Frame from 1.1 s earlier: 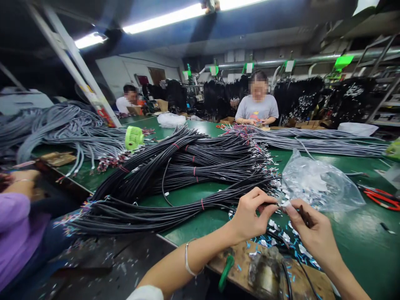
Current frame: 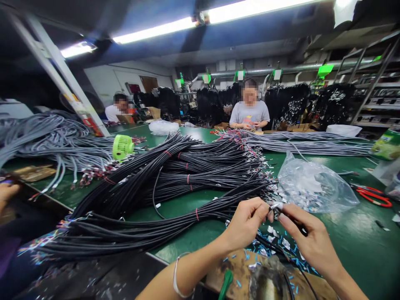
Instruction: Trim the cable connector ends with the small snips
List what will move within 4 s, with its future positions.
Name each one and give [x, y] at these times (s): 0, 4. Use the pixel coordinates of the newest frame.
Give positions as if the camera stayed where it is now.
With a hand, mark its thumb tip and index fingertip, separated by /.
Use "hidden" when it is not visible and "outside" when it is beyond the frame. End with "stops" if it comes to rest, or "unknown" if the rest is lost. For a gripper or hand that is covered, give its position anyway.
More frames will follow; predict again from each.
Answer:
single black cable with thin wire ends: [267, 209] [273, 219]
left hand: [270, 203]/[272, 223] [273, 215]/[271, 229]

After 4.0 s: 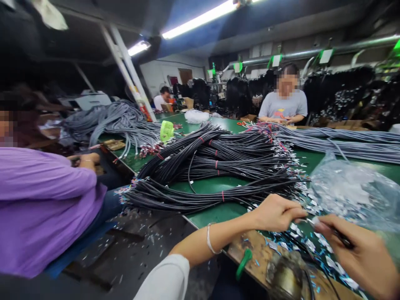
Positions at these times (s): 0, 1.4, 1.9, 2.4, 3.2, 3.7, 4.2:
small black snips: hidden [348, 240] [329, 241] [345, 227] [342, 229] [328, 223] [352, 242]
single black cable with thin wire ends: [302, 218] [307, 216] [300, 214] [297, 207] [292, 210] [298, 209] [296, 211]
left hand: [303, 214]/[299, 227] [308, 212]/[302, 226] [304, 220]/[302, 220] [305, 209]/[309, 211] [313, 225]/[302, 222] [296, 213]/[304, 220] [299, 209]/[305, 211]

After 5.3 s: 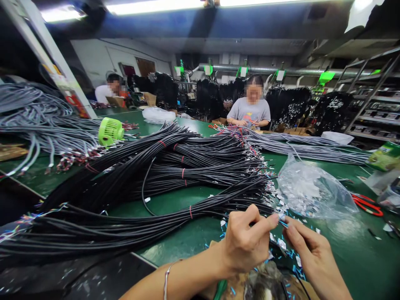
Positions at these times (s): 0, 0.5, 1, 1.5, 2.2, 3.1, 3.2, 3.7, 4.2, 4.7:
small black snips: hidden [305, 246] [312, 248] [317, 247] [318, 240] [317, 230] [318, 227] [324, 235] [305, 222] [314, 246]
single black cable with thin wire ends: [277, 219] [277, 219] [271, 218] [275, 220] [275, 227] [271, 226] [272, 227] [272, 221] stops
left hand: [264, 222]/[279, 218] [266, 223]/[279, 221] [274, 220]/[277, 224] [279, 216]/[277, 238] [283, 229]/[280, 235] [283, 232]/[278, 235] [282, 233]/[275, 235] [282, 224]/[279, 232] [279, 220]/[285, 217] [279, 223]/[283, 220]
right hand: [284, 228]/[275, 220] [285, 227]/[273, 220] [289, 232]/[284, 221] [292, 229]/[287, 219] [290, 228]/[297, 245] [293, 224]/[297, 246] [311, 217]/[318, 238] [294, 226]/[293, 232] [294, 222]/[285, 217] [290, 231]/[280, 220]

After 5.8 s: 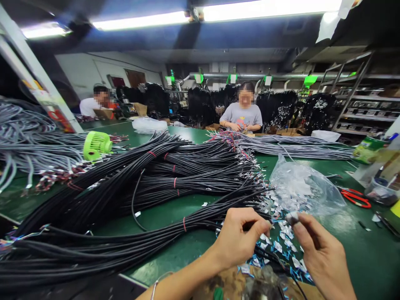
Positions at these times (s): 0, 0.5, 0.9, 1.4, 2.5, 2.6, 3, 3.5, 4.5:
small black snips: [314, 240] [300, 245] [295, 242] [311, 222] [333, 209] [381, 215] [306, 233] [298, 235] [310, 233]
left hand: [270, 221]/[268, 240] [271, 229]/[273, 242] [278, 231]/[268, 233] [276, 232]/[264, 238] [274, 231]/[263, 236] [273, 230]/[264, 237] [269, 226]/[266, 234] [272, 229]/[269, 240] [271, 229]/[270, 239]
right hand: [288, 227]/[285, 224] [284, 238]/[278, 235] [277, 232]/[279, 237] [306, 209]/[314, 232] [312, 201]/[320, 219] [331, 196]/[333, 211] [284, 225]/[287, 237] [279, 229]/[279, 235] [282, 230]/[281, 217]

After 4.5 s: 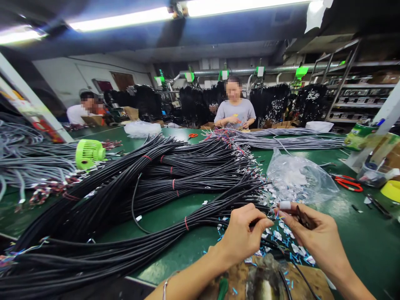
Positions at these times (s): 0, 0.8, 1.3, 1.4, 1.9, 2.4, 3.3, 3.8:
small black snips: [304, 219] [306, 218] [303, 214] [304, 213] [303, 238] [311, 215] [307, 220] [302, 221]
single black cable with thin wire ends: [262, 218] [263, 221] [263, 221] [261, 220] [255, 215] [259, 216] [260, 208] [262, 216]
left hand: [269, 219]/[268, 228] [271, 222]/[271, 231] [271, 224]/[269, 231] [269, 221]/[268, 231] [262, 206]/[261, 223] [270, 219]/[263, 225] [269, 217]/[268, 205] [267, 217]/[276, 214]
right hand: [279, 219]/[278, 207] [282, 221]/[280, 210] [280, 218]/[279, 209] [280, 217]/[280, 207] [279, 221]/[282, 211] [281, 215]/[283, 202] [283, 212]/[282, 199] [278, 216]/[277, 201]

